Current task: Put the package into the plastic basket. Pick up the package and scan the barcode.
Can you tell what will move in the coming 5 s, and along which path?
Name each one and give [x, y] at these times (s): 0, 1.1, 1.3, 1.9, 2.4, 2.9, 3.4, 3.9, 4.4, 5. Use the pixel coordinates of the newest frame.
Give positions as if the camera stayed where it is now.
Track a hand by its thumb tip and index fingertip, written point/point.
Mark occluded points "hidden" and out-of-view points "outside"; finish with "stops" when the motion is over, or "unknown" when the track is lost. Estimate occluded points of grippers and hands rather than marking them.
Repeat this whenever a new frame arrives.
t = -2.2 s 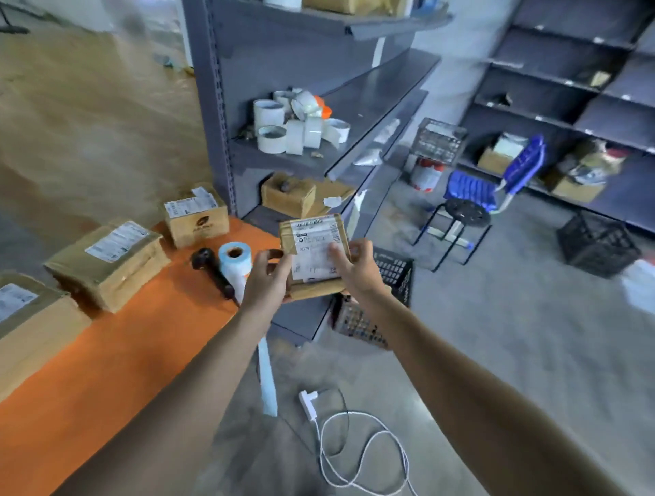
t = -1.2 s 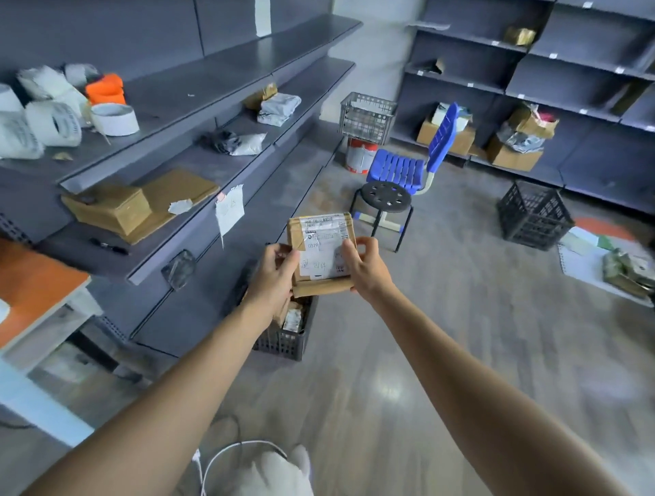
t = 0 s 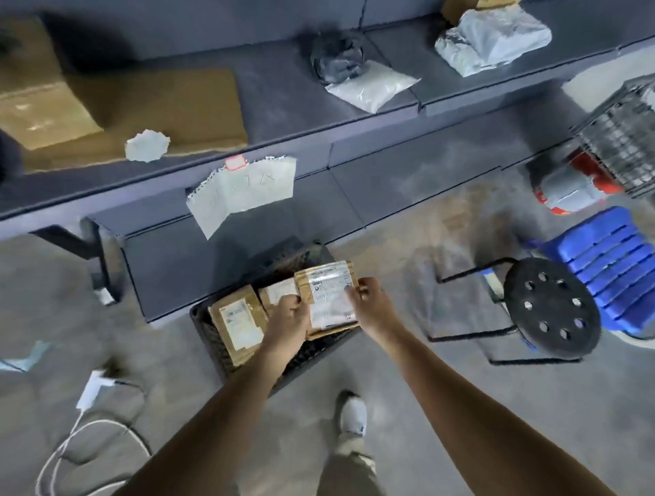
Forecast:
small flat cardboard parcel: [329, 298] [321, 326] [320, 324] [318, 330] [318, 330] hidden hidden hidden hidden hidden
left hand: [306, 299]/[305, 298] [313, 321]/[305, 326] [315, 315]/[298, 313] [257, 314]/[190, 279] unknown
right hand: [350, 289]/[355, 287] [321, 314]/[327, 314] [325, 306]/[331, 300] [282, 269]/[294, 226] outside unknown

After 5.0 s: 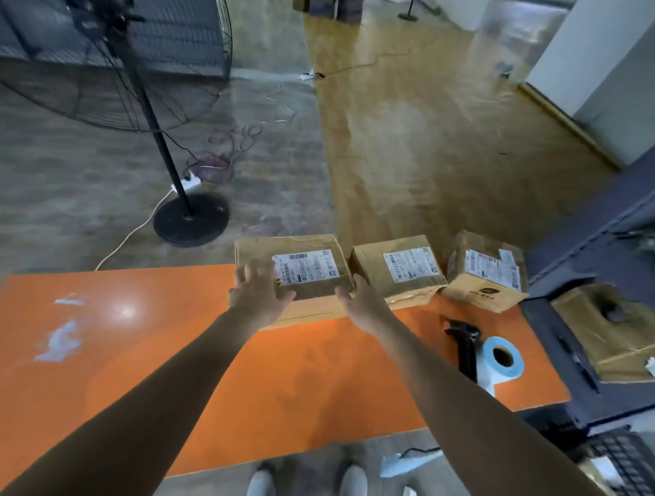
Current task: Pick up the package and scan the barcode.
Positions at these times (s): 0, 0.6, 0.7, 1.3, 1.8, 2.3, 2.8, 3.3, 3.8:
large cardboard box with yellow-marked shipping label: [294, 276] [293, 300] [296, 307] [313, 331] stops
black barcode scanner: [466, 348] [466, 348] [466, 348] [466, 348] [465, 357] [450, 358] [420, 334] [362, 325] [353, 316]
left hand: [293, 289]/[272, 261] [265, 314]/[245, 272] [262, 319]/[249, 274] [324, 312]/[316, 267] [441, 343]/[432, 297] [437, 351]/[420, 310] [351, 347]/[327, 313] [321, 382]/[272, 331] [322, 387]/[269, 331]
right hand: [338, 284]/[349, 278] [329, 306]/[347, 328] [336, 302]/[354, 317] [367, 319]/[388, 317] [464, 334]/[474, 339] [452, 360]/[463, 355] [416, 342]/[421, 342] [352, 332]/[355, 346] [342, 324]/[345, 338]

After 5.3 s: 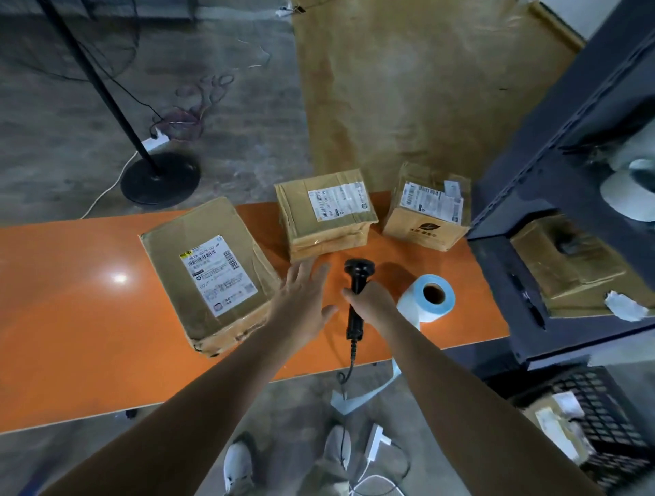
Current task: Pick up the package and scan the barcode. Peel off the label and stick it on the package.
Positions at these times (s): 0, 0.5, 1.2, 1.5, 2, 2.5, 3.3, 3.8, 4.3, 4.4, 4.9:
light blue label roll with trailing backing strip: [428, 299] [428, 299] [432, 296] [403, 263] [314, 243] [253, 249] [232, 251] [237, 252] [241, 257] [245, 256] [277, 262]
small white sticker label: hidden hidden hidden hidden [311, 241] [249, 252] [226, 253] [231, 250] [219, 247] [223, 243] [241, 247]
left hand: [339, 300]/[326, 255] [366, 311]/[348, 264] [376, 317]/[357, 271] [371, 277]/[352, 247] [308, 275]/[286, 224] [250, 284]/[229, 229] [227, 278]/[204, 227] [227, 272]/[204, 232] [231, 276]/[206, 229] [231, 277]/[204, 225] [210, 258]/[213, 271]
right hand: [341, 290]/[356, 304] [374, 278]/[384, 276] [422, 293]/[426, 269] [409, 266]/[420, 234] [324, 268]/[330, 219] [268, 243]/[264, 227] [244, 235]/[243, 232] [252, 229]/[246, 235] [237, 237]/[235, 240] [241, 234]/[237, 237] [267, 230]/[264, 235]

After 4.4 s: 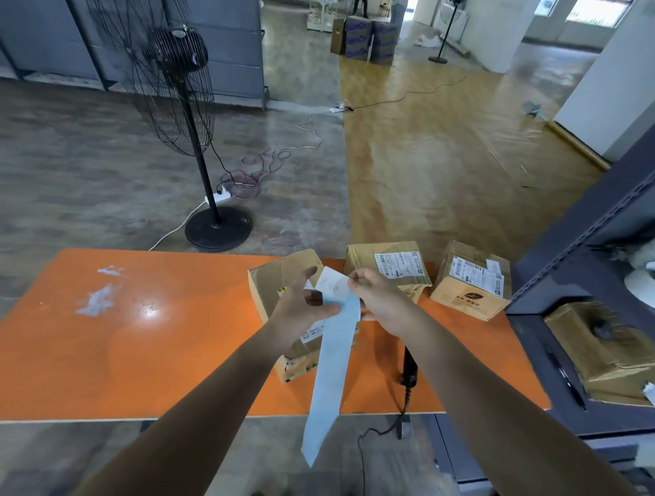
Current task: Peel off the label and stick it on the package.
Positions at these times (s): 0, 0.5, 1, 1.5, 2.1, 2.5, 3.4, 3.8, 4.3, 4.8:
light blue label roll with trailing backing strip: [338, 297] [359, 305] [422, 315] [470, 344] [454, 352] [459, 357] stops
small white sticker label: [333, 283] [346, 288] [406, 298] [448, 321] [432, 325] [409, 309] [314, 302] [302, 327] stops
left hand: [339, 308]/[318, 269] [325, 293]/[326, 302] [389, 305]/[392, 314] [433, 323]/[438, 327] [418, 325]/[421, 329] [395, 312]/[395, 317] [281, 320]/[287, 325] [275, 330]/[289, 313] [284, 336]/[289, 325] [280, 338]/[289, 324]
right hand: [347, 278]/[344, 280] [364, 278]/[361, 281] [427, 300]/[418, 293] [470, 343]/[476, 325] [443, 349]/[456, 341] [426, 307]/[424, 313] [330, 296]/[329, 305] [313, 315]/[325, 329] [301, 315]/[322, 325] [310, 309]/[335, 323]

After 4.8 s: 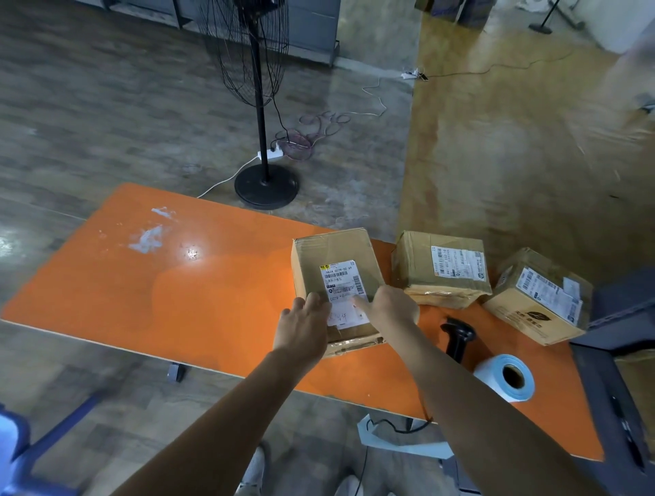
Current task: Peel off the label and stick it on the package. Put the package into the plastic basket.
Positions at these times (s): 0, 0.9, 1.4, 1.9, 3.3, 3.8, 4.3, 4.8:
large cardboard box with yellow-marked shipping label: [340, 289] [342, 290] [360, 260] [500, 353] hidden outside outside outside
small white sticker label: [345, 313] [342, 311] [349, 286] [463, 388] hidden outside outside outside
left hand: [317, 318]/[328, 304] [329, 328]/[313, 298] [330, 307]/[336, 286] [434, 404]/[436, 345] unknown
right hand: [352, 293]/[377, 314] [356, 314]/[390, 281] [380, 283]/[410, 272] [512, 412]/[561, 423] unknown

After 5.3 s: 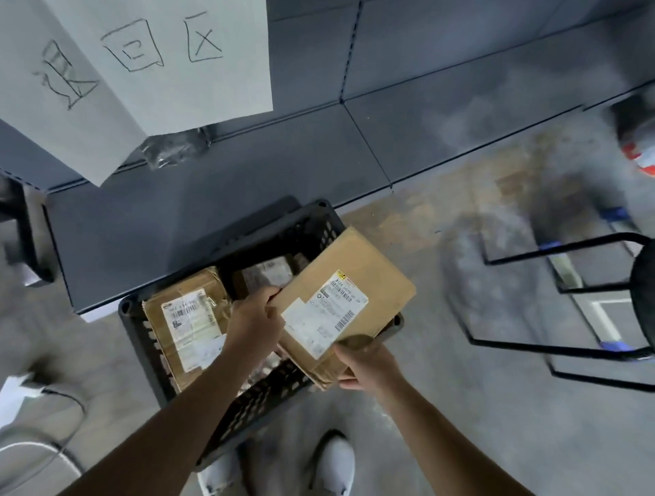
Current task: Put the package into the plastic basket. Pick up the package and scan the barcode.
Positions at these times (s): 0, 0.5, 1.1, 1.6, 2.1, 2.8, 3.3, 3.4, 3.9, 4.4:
large cardboard box with yellow-marked shipping label: [339, 306] [335, 310] [334, 318] [334, 316] [323, 323] [321, 319] stops
small white sticker label: [302, 322] [299, 319] [296, 325] [299, 322] [285, 333] [291, 336] [293, 344] [293, 344] [293, 344] hidden
worn taped cardboard box with white labels: [191, 325] [200, 314] [209, 317] [211, 321] [190, 332] stops
left hand: [269, 309]/[279, 292] [265, 302]/[276, 287] [274, 309]/[276, 284] [244, 354]/[226, 317] [267, 348]/[266, 313] [271, 359]/[263, 302] outside unknown
right hand: [334, 352]/[335, 351] [356, 315]/[397, 292] [370, 334]/[392, 324] [387, 328]/[397, 329] [371, 331]/[376, 330] [327, 336]/[363, 288] [177, 433]/[307, 211] unknown

